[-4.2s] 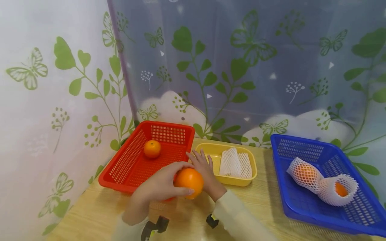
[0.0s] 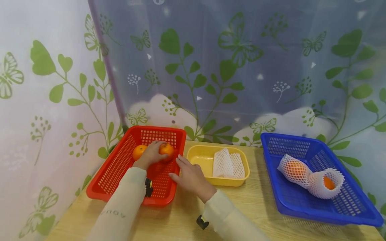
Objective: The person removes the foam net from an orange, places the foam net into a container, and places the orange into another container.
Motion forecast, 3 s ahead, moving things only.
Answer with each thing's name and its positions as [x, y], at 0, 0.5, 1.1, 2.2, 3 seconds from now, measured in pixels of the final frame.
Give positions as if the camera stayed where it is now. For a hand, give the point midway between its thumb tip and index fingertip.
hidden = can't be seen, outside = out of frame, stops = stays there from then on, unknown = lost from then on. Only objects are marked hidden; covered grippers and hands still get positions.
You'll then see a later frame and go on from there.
left hand: [169, 147] [168, 146] [168, 146] [178, 136] [215, 140]

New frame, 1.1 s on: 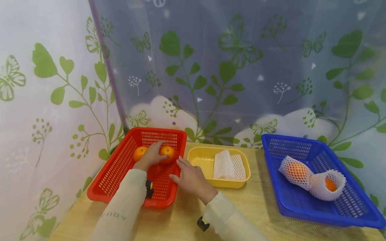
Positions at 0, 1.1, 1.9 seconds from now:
left hand: [168, 147] [179, 137] [215, 141]
right hand: [175, 166] [190, 160] [242, 151]

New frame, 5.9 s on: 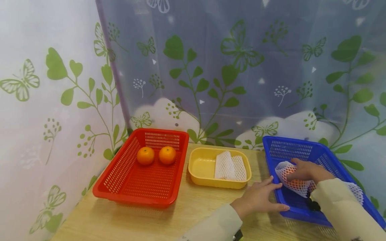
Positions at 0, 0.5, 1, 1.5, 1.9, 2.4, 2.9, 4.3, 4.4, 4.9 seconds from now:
orange: [294, 177] [292, 174] [290, 170] [274, 163] [259, 166] [240, 177] [226, 194] [223, 199] stops
white foam net: [292, 178] [290, 175] [288, 170] [271, 163] [257, 164] [238, 175] [226, 193] [222, 199] stops
left hand: [280, 191] [281, 191] [275, 177] [260, 157] [247, 158] [231, 166] [222, 182] [219, 189] stops
right hand: [286, 167] [285, 164] [285, 159] [271, 154] [258, 158] [237, 173] [225, 188] stops

